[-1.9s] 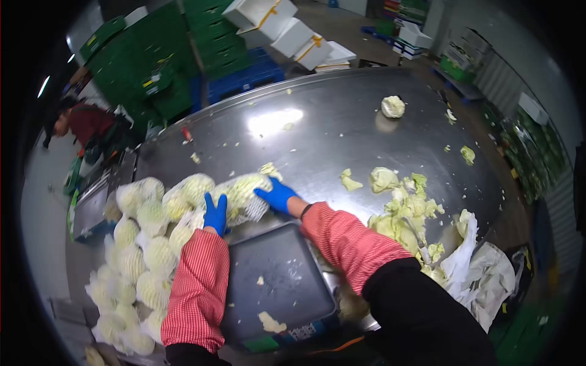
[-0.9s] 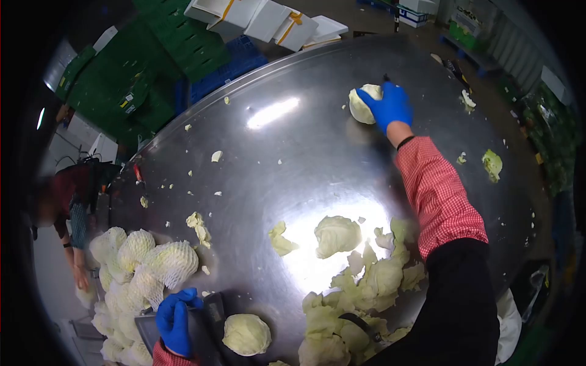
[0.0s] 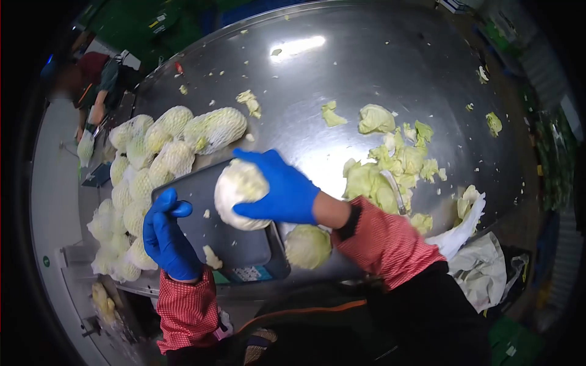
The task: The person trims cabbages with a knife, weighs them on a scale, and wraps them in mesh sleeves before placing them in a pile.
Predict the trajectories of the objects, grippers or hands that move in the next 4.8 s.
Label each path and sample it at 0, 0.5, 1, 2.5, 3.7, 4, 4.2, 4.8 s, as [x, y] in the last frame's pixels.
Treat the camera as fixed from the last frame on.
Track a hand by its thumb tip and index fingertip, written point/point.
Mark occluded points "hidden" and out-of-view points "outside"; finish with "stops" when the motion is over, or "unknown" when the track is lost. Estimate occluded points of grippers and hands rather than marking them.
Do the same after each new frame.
pale white cabbage: [244, 193] [220, 237] [220, 237] [384, 150] [394, 158] [383, 154] [368, 135] [392, 169]
curved trimming knife: [396, 191] [405, 190] [415, 188] [400, 144] hidden hidden hidden [403, 143]
left hand: [158, 215]/[168, 193] [148, 247]/[156, 233] [207, 241]/[190, 201] [382, 163]/[374, 129] [389, 176]/[389, 135] [378, 162]/[368, 129] [365, 141]/[349, 118] [392, 184]/[387, 145]
right hand: [242, 210]/[244, 151] [378, 195]/[391, 175] [403, 212]/[405, 204] [402, 165]/[400, 153] [405, 147]/[408, 141] [404, 146]/[406, 142] [404, 146]/[410, 144] [406, 167]/[399, 161]

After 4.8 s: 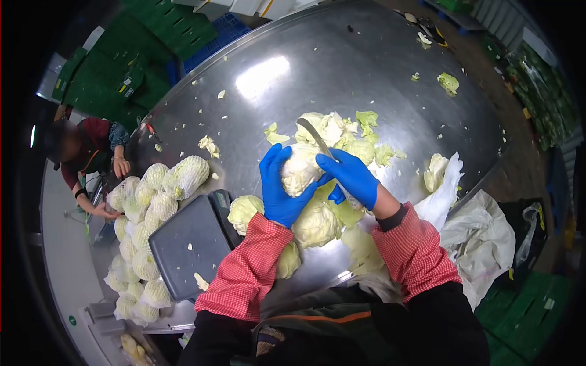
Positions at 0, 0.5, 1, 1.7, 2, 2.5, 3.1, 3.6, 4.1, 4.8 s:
pale white cabbage: [301, 169] [306, 180] [293, 182] [291, 191] [290, 195] [306, 195] [269, 203] [188, 229] stops
light green cabbage: [246, 214] [246, 214] [246, 214] [246, 214] [246, 214] [246, 214] [246, 214] [246, 214] [259, 208] [306, 168]
curved trimming knife: [319, 141] [332, 149] [318, 158] [299, 172] [300, 183] [325, 188] [327, 152] [271, 198] [310, 180] [332, 146]
left hand: [315, 182]/[290, 150] [314, 195]/[286, 165] [249, 194]/[289, 183] [270, 233]/[265, 195] [299, 230]/[265, 184] [310, 228]/[288, 177] [271, 245]/[239, 187] [219, 249]/[196, 212] [267, 207]/[265, 182] [310, 165]/[291, 149]
right hand: [319, 163]/[323, 159] [328, 183]/[328, 166] [307, 198]/[320, 157] [295, 216]/[303, 178] [304, 206]/[307, 200] [313, 203]/[324, 182] [322, 182]/[325, 185] [279, 217]/[287, 208] [305, 208]/[310, 187] [337, 167]/[338, 169]

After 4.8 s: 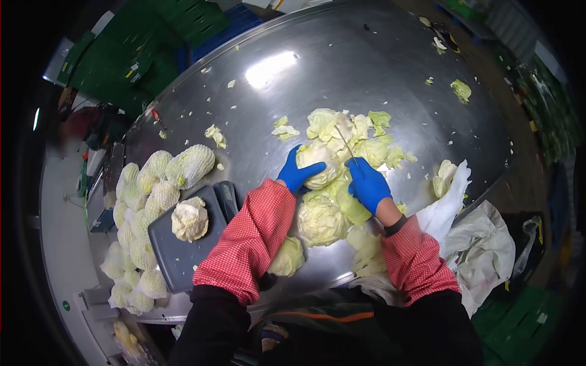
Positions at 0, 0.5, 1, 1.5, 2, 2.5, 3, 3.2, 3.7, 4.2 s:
light green cabbage: [317, 165] [323, 160] [318, 167] [329, 157] [325, 159] [322, 169] [323, 158] [326, 157] [322, 168] [319, 166]
curved trimming knife: [346, 145] [338, 138] [330, 132] [346, 140] [341, 146] [336, 151] [331, 157] [333, 154] [338, 148] [343, 142]
left hand: [321, 162]/[302, 144] [330, 164]/[307, 144] [322, 178]/[304, 148] [316, 153]/[301, 150] [316, 147]/[307, 141] [327, 181]/[309, 137] [334, 168]/[302, 137] [337, 169]/[302, 140] [326, 183]/[303, 144] [327, 184]/[300, 150]
right hand: [350, 166]/[349, 168] [354, 157]/[356, 156] [336, 144]/[341, 143] [352, 157]/[358, 155] [354, 152]/[362, 147] [344, 164]/[345, 155] [348, 169]/[350, 165] [349, 157]/[352, 156] [340, 146]/[345, 142] [340, 173]/[344, 148]

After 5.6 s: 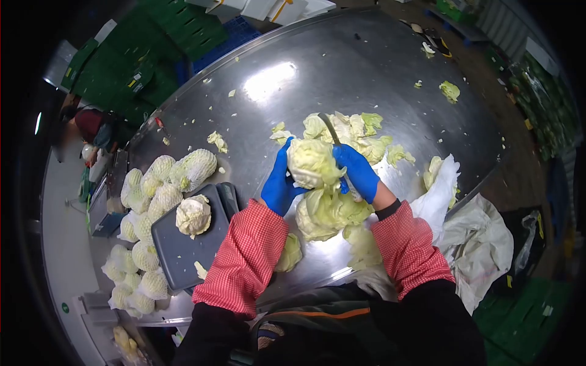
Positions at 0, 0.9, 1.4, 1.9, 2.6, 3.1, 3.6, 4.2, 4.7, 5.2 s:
light green cabbage: [312, 163] [335, 152] [338, 153] [328, 162] [318, 158] [322, 163] [312, 163] [160, 214] [164, 238] [154, 250]
curved trimming knife: [333, 134] [346, 159] [352, 147] [348, 144] [342, 138] [344, 142] [347, 159] [367, 188] hidden hidden
white foam mesh sleeve: [437, 196] [437, 196] [437, 196] [437, 196] [437, 196] [437, 196] [437, 196] [437, 196] [409, 198] [279, 233]
left hand: [284, 147]/[297, 142] [346, 163]/[317, 135] [348, 166]/[320, 138] [334, 175]/[316, 142] [333, 177]/[301, 137] [335, 178]/[305, 142] [280, 154]/[314, 157] [144, 220]/[143, 199] [169, 236]/[147, 229] [259, 211]/[264, 202]
right hand: [337, 149]/[330, 157] [360, 171]/[363, 173] [358, 154]/[362, 158] [353, 146]/[357, 141] [335, 165]/[334, 153] [341, 173]/[342, 159] [330, 171]/[346, 133] [410, 170]/[432, 150] [408, 168]/[417, 170] [293, 195]/[304, 206]

